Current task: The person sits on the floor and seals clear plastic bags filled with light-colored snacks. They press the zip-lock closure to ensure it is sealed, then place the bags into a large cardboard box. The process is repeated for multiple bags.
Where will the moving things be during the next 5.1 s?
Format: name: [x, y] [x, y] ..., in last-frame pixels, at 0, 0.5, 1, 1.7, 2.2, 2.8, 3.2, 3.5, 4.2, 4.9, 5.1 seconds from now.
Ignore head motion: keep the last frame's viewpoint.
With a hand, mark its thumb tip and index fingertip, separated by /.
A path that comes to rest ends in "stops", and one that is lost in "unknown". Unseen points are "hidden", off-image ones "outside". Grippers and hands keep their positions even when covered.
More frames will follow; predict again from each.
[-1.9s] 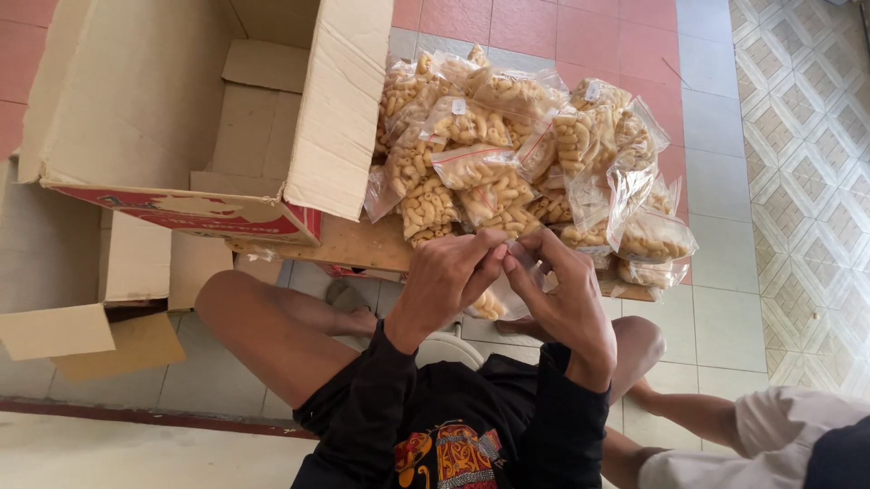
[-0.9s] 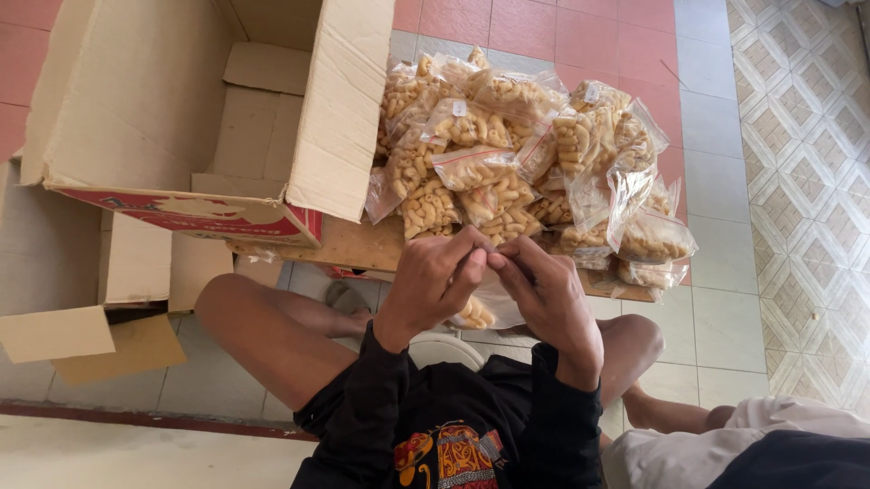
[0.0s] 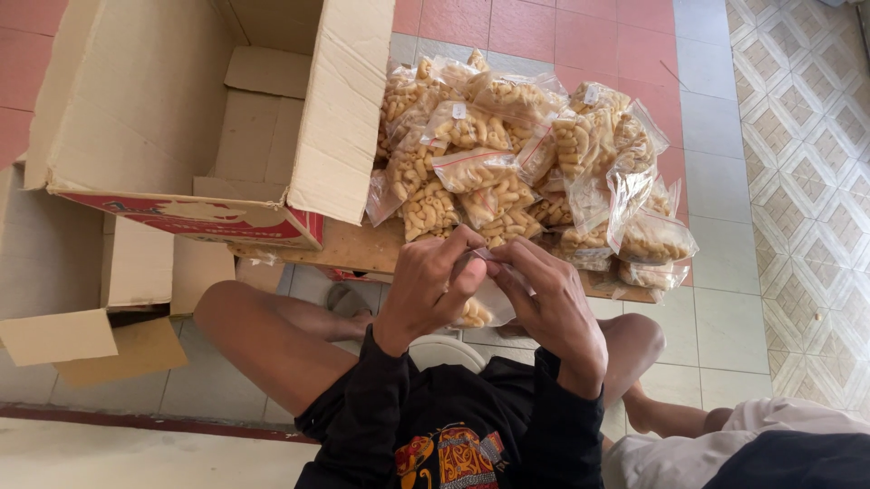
clear zip-lock snack bag with white label: [484, 302] [486, 307] [481, 306] [482, 295] [480, 315] [484, 319] [479, 330] [479, 327] [473, 324] stops
left hand: [486, 260]/[481, 257] [490, 257]/[487, 269] [483, 251]/[479, 272] [493, 259]/[480, 277] [485, 267]/[477, 286] [504, 274]/[472, 299] [492, 281]/[474, 308] [493, 280]/[463, 306] [486, 276]/[458, 302] [481, 273]/[459, 303] [478, 274]/[460, 304]
right hand: [490, 267]/[481, 266] [494, 267]/[493, 268] [492, 264]/[486, 271] [485, 274]/[489, 280] [481, 279]/[492, 294] [489, 288]/[498, 303] [487, 299]/[498, 311] [485, 297]/[498, 314] stops

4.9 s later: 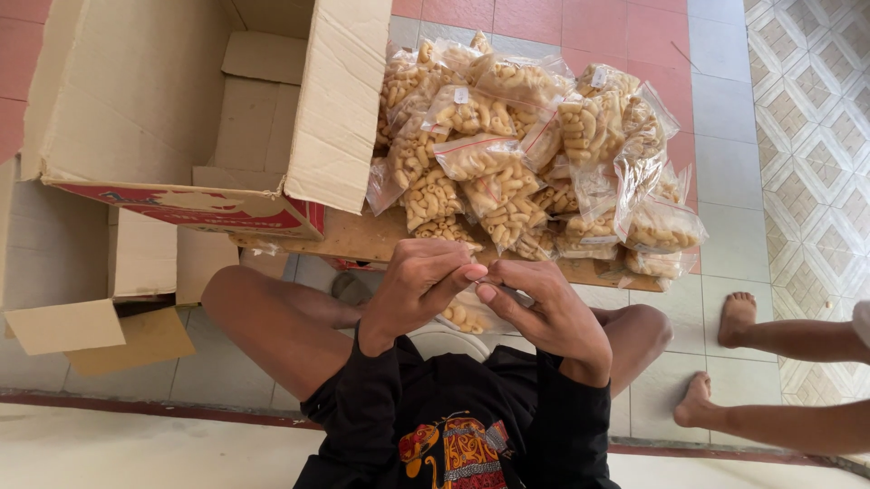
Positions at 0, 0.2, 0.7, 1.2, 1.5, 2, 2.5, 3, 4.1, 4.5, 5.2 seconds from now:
clear zip-lock snack bag with white label: [470, 312] [469, 312] [466, 312] [463, 310] [460, 309] [459, 306] [459, 304] [458, 304] [453, 300] stops
left hand: [480, 261]/[458, 292] [477, 261]/[459, 292] [474, 262]/[458, 290] [471, 260]/[457, 288] [466, 257]/[452, 286] [465, 257]/[442, 288] [459, 256]/[438, 288] [455, 256]/[441, 287] [442, 255]/[440, 281] [439, 252]/[438, 278] [433, 252]/[426, 280]

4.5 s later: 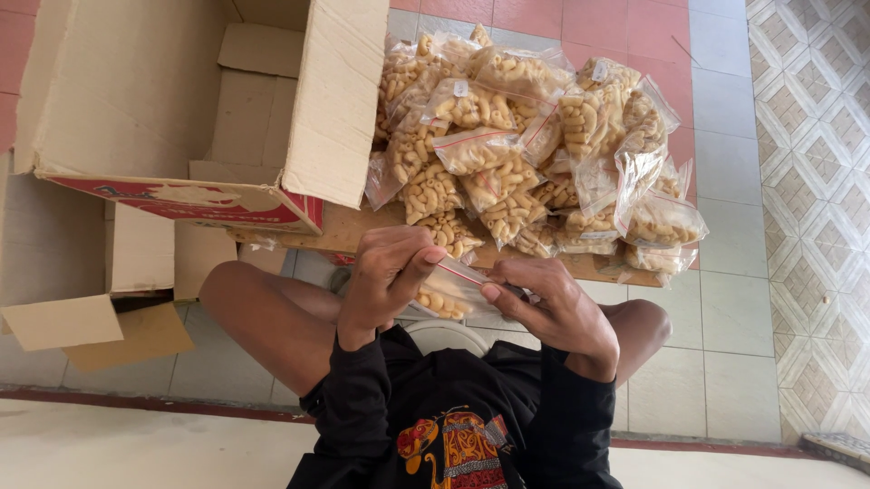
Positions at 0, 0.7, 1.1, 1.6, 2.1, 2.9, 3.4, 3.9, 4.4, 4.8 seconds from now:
clear zip-lock snack bag with white label: [451, 295] [449, 293] [448, 293] [449, 292] [451, 291] [452, 300] [463, 290] [461, 275] [499, 259] [497, 243]
left hand: [438, 247]/[436, 274] [432, 247]/[425, 276] [427, 246]/[421, 275] [425, 244]/[412, 278] [424, 244]/[409, 280] [423, 260]/[410, 295] [450, 253]/[428, 284] [484, 307]/[475, 247] [493, 306]/[480, 260] [499, 297]/[476, 254]
right hand: [484, 284]/[499, 304] [488, 287]/[504, 306] [491, 289]/[506, 308] [493, 291]/[506, 310] [500, 295]/[506, 308] [513, 302]/[513, 323] [519, 315]/[525, 258] [487, 267]/[487, 268] [527, 252]/[545, 244] [501, 202]/[499, 202]

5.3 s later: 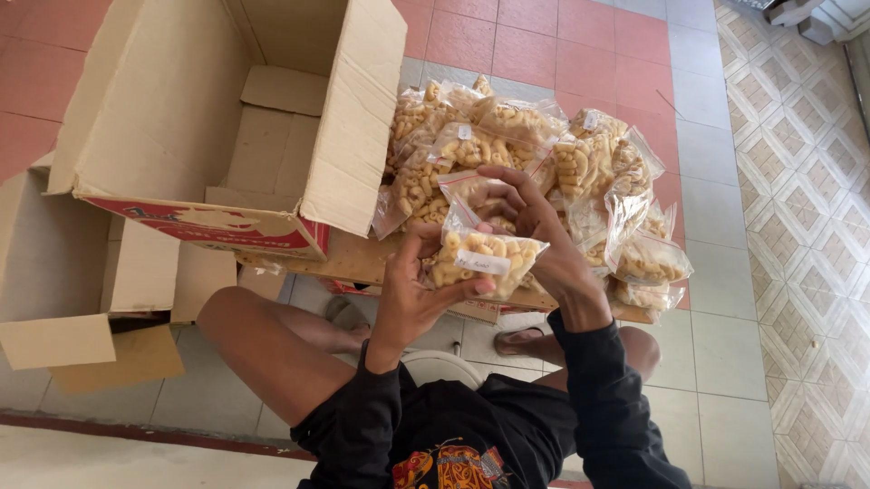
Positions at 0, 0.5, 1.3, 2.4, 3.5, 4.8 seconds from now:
clear zip-lock snack bag with white label: [484, 258] [462, 242] [486, 292] [483, 351] [477, 348] [498, 271]
left hand: [492, 291]/[461, 237] [462, 252]/[426, 224] [429, 285]/[479, 265] [427, 334]/[468, 325] [417, 333]/[461, 325] [446, 281]/[488, 233]
right hand: [481, 235]/[486, 170] [552, 221]/[485, 192] [540, 308]/[510, 254] [542, 372]/[498, 329] [525, 363]/[489, 332] [554, 287]/[499, 255]

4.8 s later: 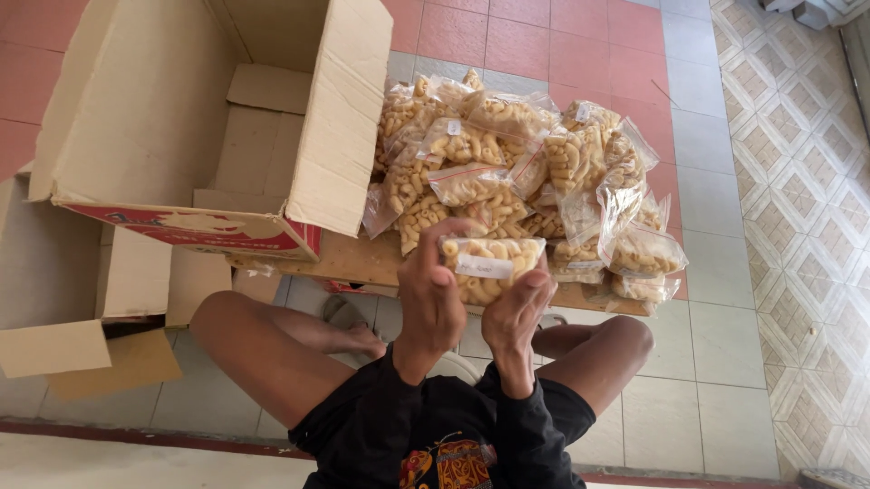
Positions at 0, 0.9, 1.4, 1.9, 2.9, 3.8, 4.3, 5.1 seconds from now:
left hand: [435, 280]/[478, 229] [475, 252]/[469, 245] [459, 256]/[466, 253] [421, 264]/[471, 257] [404, 265]/[467, 262] [480, 262]/[466, 256] [457, 251]/[468, 260] [503, 261]/[479, 244]
right hand: [546, 283]/[490, 250] [507, 258]/[499, 264] [525, 267]/[503, 248] [496, 271]/[487, 264] [510, 269]/[488, 269] [517, 260]/[493, 268] [531, 280]/[531, 247] [531, 257]/[524, 248]

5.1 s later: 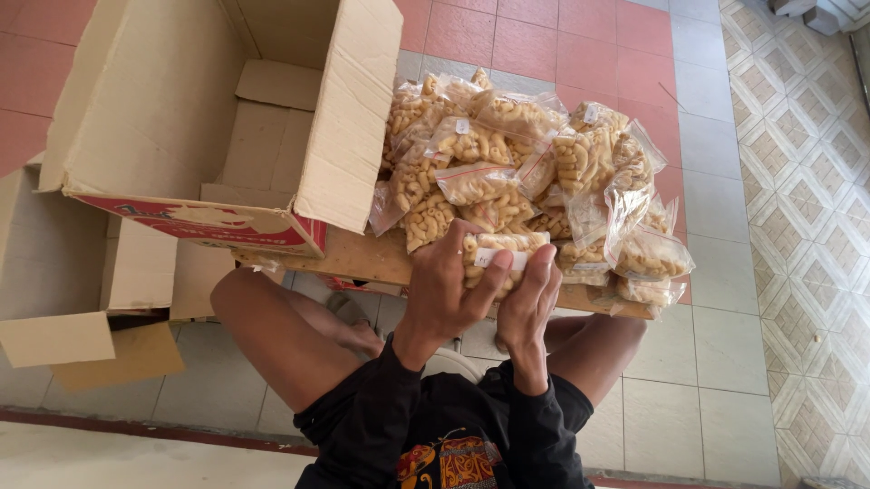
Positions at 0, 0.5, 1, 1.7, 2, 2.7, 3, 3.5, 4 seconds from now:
clear zip-lock snack bag with white label: [504, 259] [496, 267] [504, 272] [499, 270] [503, 275] [475, 264] [465, 236] [454, 169] [277, 50]
left hand: [513, 258]/[489, 242] [480, 257]/[479, 253] [451, 252]/[489, 257] [480, 254]/[483, 254] [450, 253]/[491, 264] [441, 303]/[429, 206] [385, 223]/[437, 218] [395, 233]/[369, 150] [34, 180]/[7, 160]
right hand: [539, 257]/[531, 248] [506, 258]/[498, 267] [551, 275]/[521, 268] [523, 257]/[504, 275] [546, 269]/[513, 266] [443, 297]/[483, 233] [456, 288]/[477, 216] [511, 225]/[496, 163] [321, 68]/outside

